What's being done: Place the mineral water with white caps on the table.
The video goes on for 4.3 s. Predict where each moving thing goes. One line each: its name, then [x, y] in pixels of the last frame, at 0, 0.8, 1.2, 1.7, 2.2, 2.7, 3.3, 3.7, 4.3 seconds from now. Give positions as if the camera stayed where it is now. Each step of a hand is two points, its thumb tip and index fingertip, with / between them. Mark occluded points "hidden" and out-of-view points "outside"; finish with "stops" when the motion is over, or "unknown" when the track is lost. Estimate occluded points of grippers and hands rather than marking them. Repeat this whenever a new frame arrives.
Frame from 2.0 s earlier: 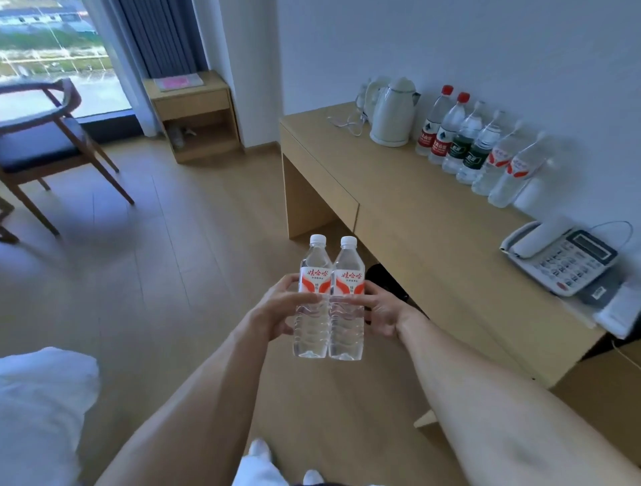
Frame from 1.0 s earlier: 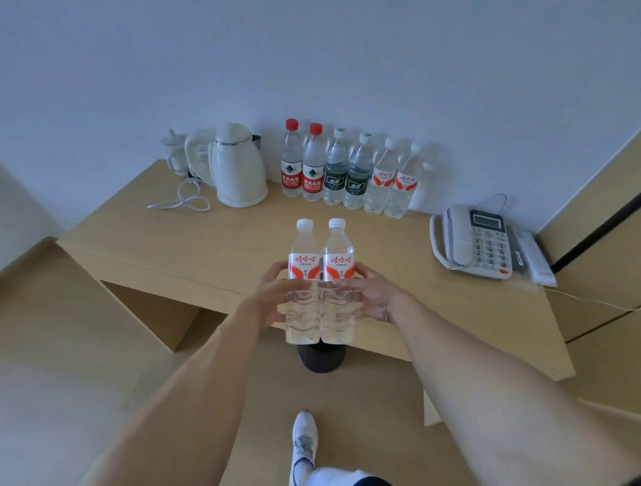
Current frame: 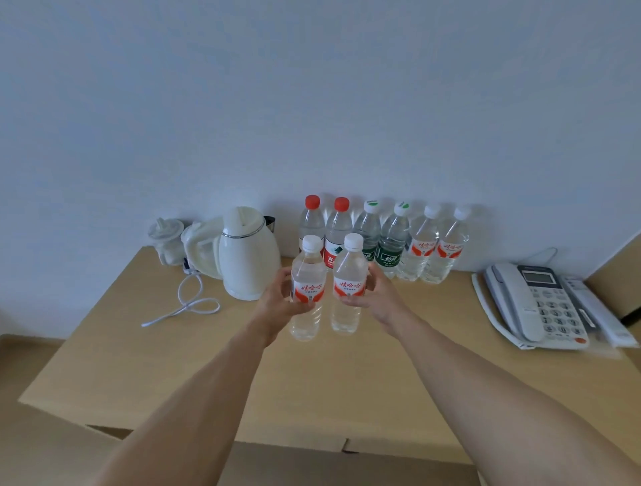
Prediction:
white-capped water bottle: [307, 289] [303, 287] [303, 280] [305, 252] stops
white-capped water bottle: [349, 285] [339, 287] [339, 286] [341, 287] [341, 286] [334, 257] [332, 249] stops
left hand: [313, 310]/[302, 280] [309, 299]/[302, 264] [307, 287]/[306, 253] [307, 256]/[303, 229] [309, 248]/[299, 227] [309, 250]/[294, 231] [309, 247]/[298, 229] [313, 240]/[299, 227] [311, 242]/[299, 229]
right hand: [340, 304]/[352, 272] [334, 298]/[344, 258] [333, 295]/[340, 256] [336, 294]/[344, 257] [337, 292]/[349, 257] [331, 260]/[342, 234] [328, 254]/[341, 229] [329, 246]/[341, 227] [330, 247]/[342, 228]

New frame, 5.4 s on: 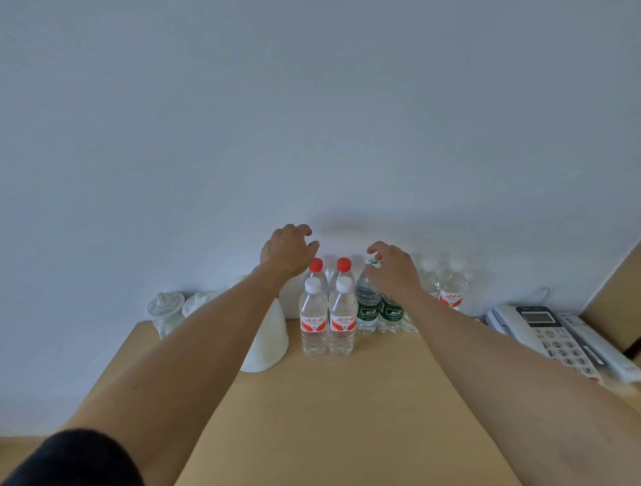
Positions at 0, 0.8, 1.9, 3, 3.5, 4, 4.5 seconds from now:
left hand: [314, 239]/[308, 229] [547, 321]/[541, 305] unknown
right hand: [368, 265]/[368, 252] [602, 353]/[611, 345] unknown

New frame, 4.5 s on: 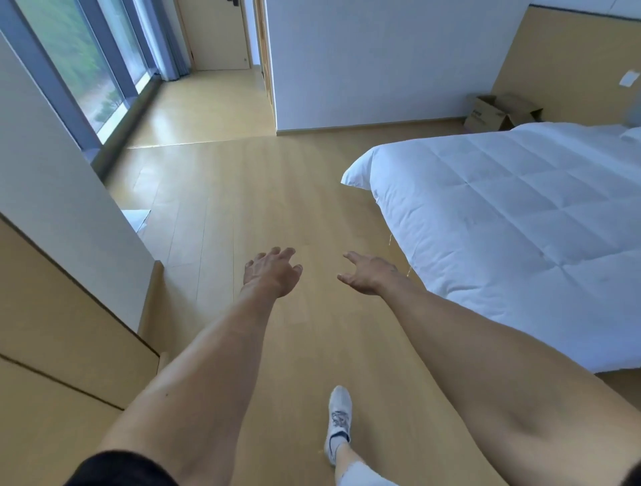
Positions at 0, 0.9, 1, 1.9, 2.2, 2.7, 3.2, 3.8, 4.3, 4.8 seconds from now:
left hand: [300, 263]/[292, 248] [279, 139]/[276, 136] [279, 130]/[276, 127] [292, 81]/[290, 80] [297, 76]/[295, 75] [311, 65]/[313, 64] [340, 61]/[343, 60] [376, 55]/[380, 54] [406, 47]/[411, 48] [430, 50]/[436, 51]
right hand: [338, 272]/[345, 251] [296, 142]/[302, 136] [295, 133]/[302, 128] [301, 89]/[306, 87] [304, 80]/[308, 79] [322, 64]/[329, 63] [348, 66]/[355, 66] [381, 60]/[388, 61] [411, 50]/[419, 50] [434, 53]/[442, 54]

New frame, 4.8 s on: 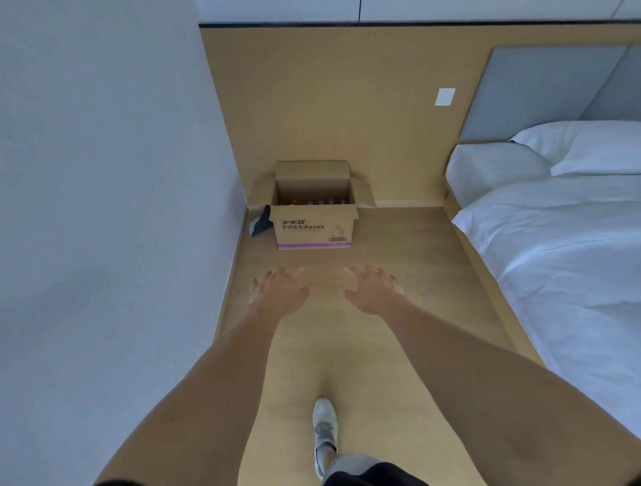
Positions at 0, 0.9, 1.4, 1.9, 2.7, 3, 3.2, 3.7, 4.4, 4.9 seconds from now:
red-capped water bottle: hidden hidden [333, 217] [333, 217] [333, 217] [333, 217] [333, 217] [333, 216] [313, 213] [314, 213]
left hand: [304, 288]/[300, 268] [278, 162]/[278, 159] [281, 155]/[281, 154] [296, 163]/[294, 164] [322, 203]/[322, 202] [325, 211]/[326, 209] [330, 214]/[331, 212] [333, 215]/[335, 215] [314, 213]/[315, 211] [314, 214]/[315, 211]
right hand: [342, 291]/[347, 267] [302, 168]/[311, 163] [311, 153]/[317, 150] [320, 158]/[324, 158] [338, 198]/[339, 197] [339, 202]/[339, 201] [339, 204]/[338, 203] [343, 212]/[342, 210] [343, 220]/[340, 222] [335, 214]/[334, 216]

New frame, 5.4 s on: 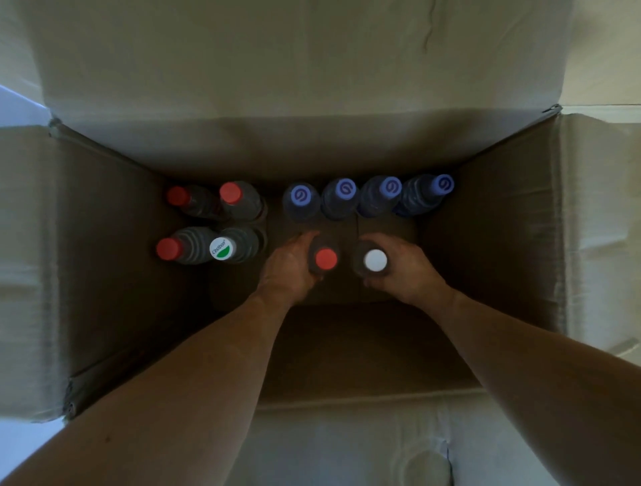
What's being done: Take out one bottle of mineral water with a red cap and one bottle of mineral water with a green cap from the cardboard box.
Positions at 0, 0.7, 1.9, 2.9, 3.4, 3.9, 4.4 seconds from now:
red-capped water bottle: [324, 257] [319, 232] hidden hidden hidden hidden hidden
white-capped water bottle: [371, 259] [388, 243] hidden hidden hidden hidden hidden
left hand: [320, 277]/[315, 230] [316, 265]/[320, 214] unknown
right hand: [367, 286]/[365, 238] [389, 273]/[391, 216] unknown

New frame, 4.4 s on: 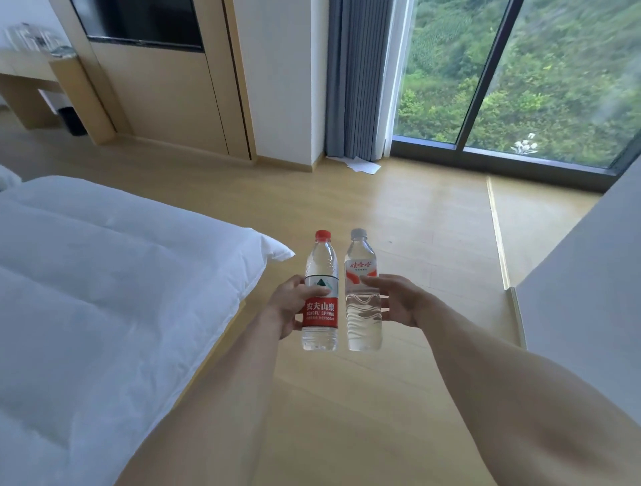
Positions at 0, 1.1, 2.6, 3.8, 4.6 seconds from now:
red-capped water bottle: [320, 294] [338, 177] [245, 111] [151, 90] [110, 78]
white-capped water bottle: [363, 293] [366, 171] [257, 106] [165, 89] [123, 76]
left hand: [328, 292]/[321, 284] [343, 173]/[336, 174] [247, 107]/[242, 111] [153, 86]/[148, 91] [111, 73]/[107, 78]
right hand: [358, 283]/[355, 286] [363, 161]/[360, 172] [253, 101]/[255, 108] [161, 84]/[162, 90] [118, 70]/[120, 78]

